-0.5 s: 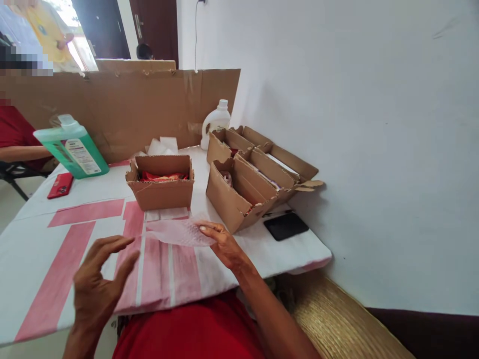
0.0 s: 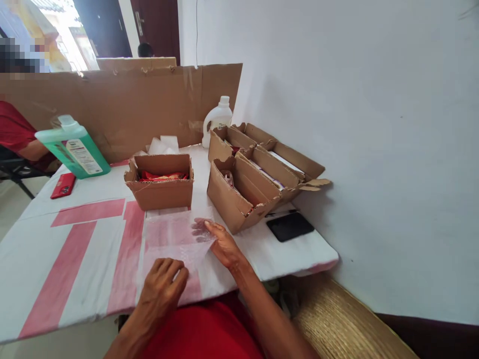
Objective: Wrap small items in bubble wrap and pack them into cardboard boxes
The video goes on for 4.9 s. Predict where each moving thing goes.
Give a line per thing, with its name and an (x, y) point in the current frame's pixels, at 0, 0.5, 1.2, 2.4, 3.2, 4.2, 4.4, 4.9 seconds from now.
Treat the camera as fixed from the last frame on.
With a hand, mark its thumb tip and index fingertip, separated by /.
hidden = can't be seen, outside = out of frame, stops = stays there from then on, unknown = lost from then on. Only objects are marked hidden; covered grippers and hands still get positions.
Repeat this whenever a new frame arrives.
bubble wrap sheet: (176, 244) (187, 254) (176, 263) (180, 279) (181, 265) (181, 257) (183, 253) (180, 256)
left hand: (182, 272)/(187, 276) (170, 255)/(172, 236) (162, 243)/(146, 227) (140, 299)/(151, 279) (151, 284)/(148, 286) (181, 293)/(187, 271) (178, 295)/(186, 275) (181, 291)/(188, 269)
right hand: (204, 223)/(195, 222) (161, 253)/(162, 231) (185, 234)/(192, 214) (225, 289)/(212, 272) (218, 262)/(218, 268) (219, 256)/(218, 259) (173, 295)/(172, 267) (197, 272)/(199, 250)

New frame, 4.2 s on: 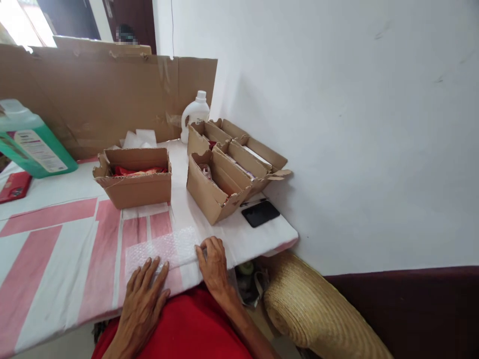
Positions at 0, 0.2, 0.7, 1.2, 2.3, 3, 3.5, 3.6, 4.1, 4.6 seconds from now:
bubble wrap sheet: (162, 252) (163, 248) (160, 251) (165, 245) (168, 249) (169, 242) (169, 243) (167, 241) (166, 247) (170, 238)
left hand: (162, 287)/(168, 265) (159, 290)/(167, 270) (162, 285)/(169, 263) (174, 278)/(176, 253) (153, 287)/(158, 269) (160, 258)/(155, 251) (166, 267)/(173, 251) (161, 270)/(173, 250) (157, 250)/(158, 254) (169, 256)/(169, 235)
right hand: (199, 247)/(198, 249) (153, 291)/(151, 263) (178, 265)/(180, 243) (181, 241)/(183, 246) (183, 268)/(176, 266) (190, 249)/(187, 244) (187, 267)/(179, 247) (189, 259)/(178, 246) (177, 240)/(179, 245) (177, 234)/(174, 226)

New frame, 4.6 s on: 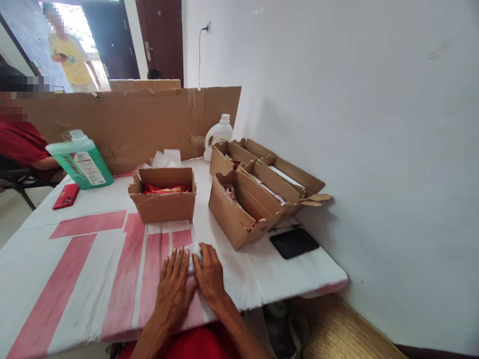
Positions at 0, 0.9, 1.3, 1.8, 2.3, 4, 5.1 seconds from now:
small cardboard box with red snack packets: (163, 195) (163, 195) (163, 195) (163, 195) (162, 191) (37, 219) (47, 212)
bubble wrap sheet: (191, 259) (183, 260) (158, 175) (167, 190) (25, 203) stops
left hand: (189, 279)/(190, 256) (173, 270)/(189, 260) (148, 171)/(157, 168) (159, 187)/(162, 191) (131, 197)/(140, 193) (54, 230)/(21, 237) (136, 246)/(105, 236)
right hand: (198, 255)/(195, 246) (197, 259)/(188, 256) (163, 171)/(161, 174) (170, 185)/(170, 185) (186, 199)/(198, 187) (64, 183)/(66, 187) (142, 259)/(138, 256)

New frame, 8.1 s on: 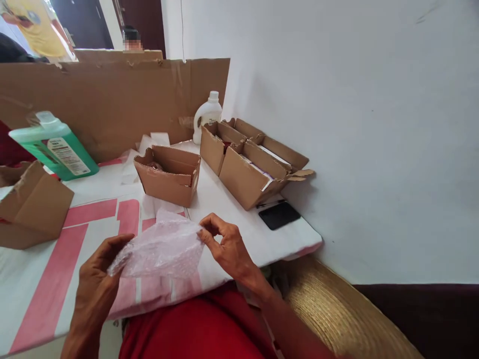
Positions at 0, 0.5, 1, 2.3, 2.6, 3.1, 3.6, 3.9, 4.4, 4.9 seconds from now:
bubble wrap sheet: (159, 249) (168, 264) (187, 241) (184, 257) (183, 256) (188, 255) (190, 260) (189, 260) (192, 267) (163, 242)
left hand: (133, 255)/(128, 240) (143, 254)/(142, 261) (134, 246)/(129, 238) (180, 264)/(160, 240) (184, 236)/(188, 220) (174, 282)/(180, 254) (169, 297)/(177, 271) (162, 295)/(175, 281) (162, 281)/(171, 274) (147, 255)/(142, 256)
right hand: (197, 230)/(200, 237) (203, 231)/(189, 243) (203, 239)/(203, 239) (180, 231)/(183, 205) (180, 269)/(186, 232) (215, 296)/(204, 257) (217, 287)/(209, 265) (217, 279)/(204, 272) (213, 266)/(206, 253) (203, 229)/(195, 227)

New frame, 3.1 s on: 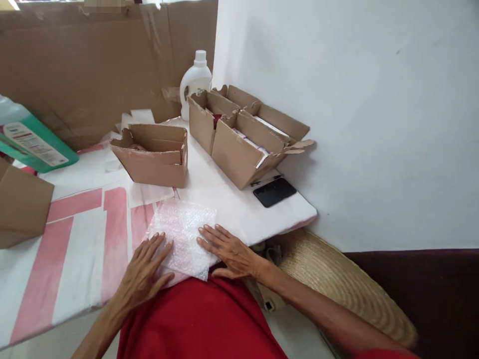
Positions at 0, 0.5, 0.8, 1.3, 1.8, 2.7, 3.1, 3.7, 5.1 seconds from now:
bubble wrap sheet: (180, 240) (183, 245) (181, 246) (182, 254) (148, 233) (166, 247) (167, 246) (167, 242) (177, 225)
left hand: (167, 268)/(170, 241) (163, 283)/(168, 259) (155, 281)/(167, 268) (149, 272)/(158, 265) (132, 248)/(128, 248) (144, 269)/(143, 276) (144, 262)/(140, 272) (174, 260)/(177, 242) (184, 261)/(189, 248)
right hand: (209, 277)/(197, 241) (211, 268)/(202, 249) (211, 261)/(197, 256) (204, 250)/(196, 238) (189, 216)/(180, 215) (198, 240)/(201, 249) (200, 240)/(202, 248) (195, 241)/(193, 230) (190, 249)/(181, 245)

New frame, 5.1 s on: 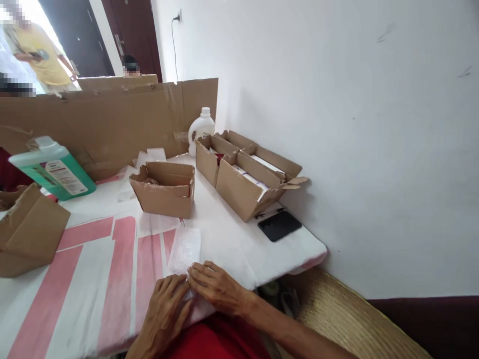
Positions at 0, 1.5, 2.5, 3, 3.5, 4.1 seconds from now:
bubble wrap sheet: (183, 257) (184, 276) (181, 259) (177, 248) (176, 238) (177, 242)
left hand: (188, 300)/(194, 285) (164, 324)/(173, 290) (180, 289)/(187, 272) (168, 246)/(168, 235) (188, 263)/(182, 237) (172, 255)/(173, 234)
right hand: (195, 286)/(187, 280) (206, 291)/(192, 287) (195, 270)/(197, 258) (191, 246)/(192, 246) (185, 249)/(176, 233) (185, 250)/(177, 237)

